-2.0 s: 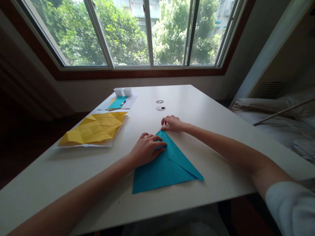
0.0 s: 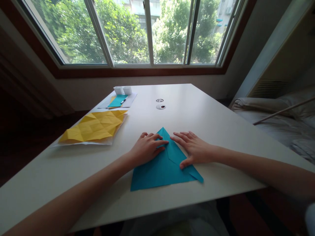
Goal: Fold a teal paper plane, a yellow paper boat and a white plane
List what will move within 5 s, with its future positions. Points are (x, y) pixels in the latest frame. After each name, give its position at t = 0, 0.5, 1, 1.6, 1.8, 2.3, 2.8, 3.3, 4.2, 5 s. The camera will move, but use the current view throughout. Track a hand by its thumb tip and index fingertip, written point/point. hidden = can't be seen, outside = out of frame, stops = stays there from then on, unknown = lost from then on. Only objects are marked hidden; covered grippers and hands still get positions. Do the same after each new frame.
teal folded paper plane: (165, 165) (165, 165) (165, 166) (176, 149) (170, 144) (168, 138) (170, 136) (169, 133) (166, 134) (166, 133)
left hand: (164, 147)/(169, 143) (164, 147)/(170, 143) (163, 147)/(168, 142) (159, 145)/(162, 146) (160, 150)/(166, 148) (166, 150)/(167, 146) (165, 154)/(172, 150) (165, 151)/(172, 148) (165, 154)/(171, 148) (169, 168)/(179, 159)
right hand: (180, 169)/(170, 137) (199, 187)/(176, 144) (189, 175)/(170, 152) (171, 143)/(171, 140) (169, 140)/(167, 137) (184, 149)/(175, 141) (185, 141)/(178, 136) (183, 134)/(188, 131) (179, 144)/(172, 143) (178, 145)/(172, 142)

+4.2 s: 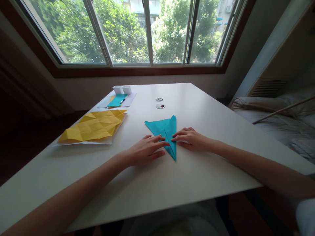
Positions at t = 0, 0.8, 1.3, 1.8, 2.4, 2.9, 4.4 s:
teal folded paper plane: (165, 133) (166, 132) (165, 133) (165, 133) (165, 133) (164, 132) (183, 146)
left hand: (165, 153)/(171, 147) (168, 167)/(178, 158) (167, 169)/(178, 160) (168, 171)/(178, 160) (167, 174)/(178, 160) (167, 176)/(177, 159) (162, 144)/(166, 145)
right hand: (179, 143)/(172, 142) (178, 144)/(172, 142) (166, 143)/(167, 132) (165, 130)/(168, 118) (171, 115)/(178, 108) (176, 135)/(170, 133) (176, 138)/(176, 132)

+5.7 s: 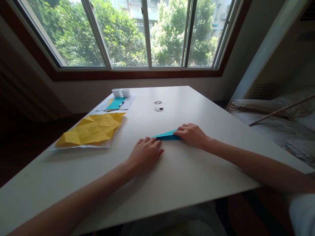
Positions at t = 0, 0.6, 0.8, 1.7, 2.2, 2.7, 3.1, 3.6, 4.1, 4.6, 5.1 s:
teal folded paper plane: (172, 136) (173, 134) (178, 131) (176, 135) (176, 134) (176, 135) (174, 138) (180, 140) (179, 141) (182, 141) (180, 135)
left hand: (162, 149)/(161, 145) (154, 144)/(158, 143) (161, 156)/(166, 144) (159, 168)/(162, 152) (157, 162)/(161, 151) (153, 142)/(153, 145) (158, 146)/(161, 147) (153, 143)/(155, 146) (153, 146)/(156, 149) (156, 154)/(159, 157) (163, 162)/(172, 162)
right hand: (179, 134)/(176, 135) (178, 141)/(175, 136) (174, 148)/(169, 136) (180, 132)/(176, 124) (181, 132)/(178, 124) (182, 135)/(181, 125) (180, 140)/(176, 132) (192, 143)/(185, 139) (188, 136)/(189, 139) (176, 146)/(173, 148) (177, 147)/(176, 146)

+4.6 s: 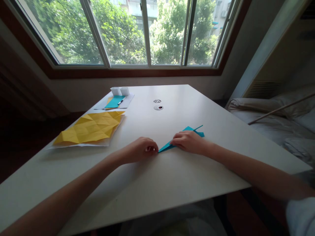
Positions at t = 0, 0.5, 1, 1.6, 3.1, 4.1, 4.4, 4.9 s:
teal folded paper plane: (181, 139) (179, 133) (177, 133) (178, 133) (181, 132) (183, 139) (184, 139) (189, 141)
left hand: (155, 152)/(158, 155) (162, 160)/(171, 160) (161, 159)/(171, 157) (162, 164)/(169, 164) (164, 159)/(169, 162) (171, 171)/(178, 169) (172, 170)/(176, 167) (172, 173)/(178, 171)
right hand: (175, 144)/(173, 146) (176, 145)/(175, 144) (174, 146)/(173, 146) (173, 147)/(173, 146) (172, 142)/(172, 144) (187, 130)/(183, 131) (191, 128)/(188, 127) (191, 127)/(188, 123)

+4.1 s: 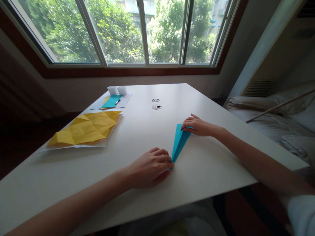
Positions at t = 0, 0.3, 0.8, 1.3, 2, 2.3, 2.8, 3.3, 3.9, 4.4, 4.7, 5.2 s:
teal folded paper plane: (181, 139) (182, 139) (187, 141) (187, 139) (182, 143) (176, 143) (175, 143) (175, 143) (172, 139) (167, 136) stops
left hand: (169, 172)/(176, 170) (169, 171)/(174, 168) (170, 174)/(176, 172) (173, 176)/(180, 172) (176, 183)/(188, 172) (175, 180)/(185, 165) (174, 181)/(183, 167) (174, 185)/(183, 174) (168, 179)/(175, 169) (156, 154)/(160, 146) (153, 147)/(156, 137) (151, 145)/(157, 142)
right hand: (185, 130)/(182, 131) (189, 127)/(186, 126) (190, 127)/(186, 123) (187, 125)/(183, 120) (179, 125)/(174, 120) (178, 141)/(171, 139) (172, 147)/(165, 136) (164, 130)/(162, 121) (169, 116)/(171, 110) (179, 137)/(173, 133) (178, 139)/(173, 133) (180, 143)/(173, 133)

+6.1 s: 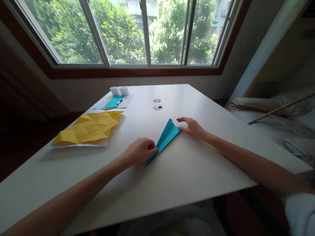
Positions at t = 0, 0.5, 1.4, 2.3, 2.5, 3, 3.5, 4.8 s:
left hand: (158, 149)/(152, 154) (159, 149)/(153, 153) (160, 144)/(158, 147) (164, 156)/(167, 149) (166, 160)/(167, 149) (166, 165)/(168, 150) (165, 165)/(169, 151) (163, 181)/(167, 162)
right hand: (178, 128)/(175, 121) (170, 154)/(162, 139) (174, 143)/(167, 140) (174, 143)/(168, 141) (175, 143)/(168, 141) (177, 139)/(169, 134) (174, 143)/(167, 138) (168, 138)/(162, 128)

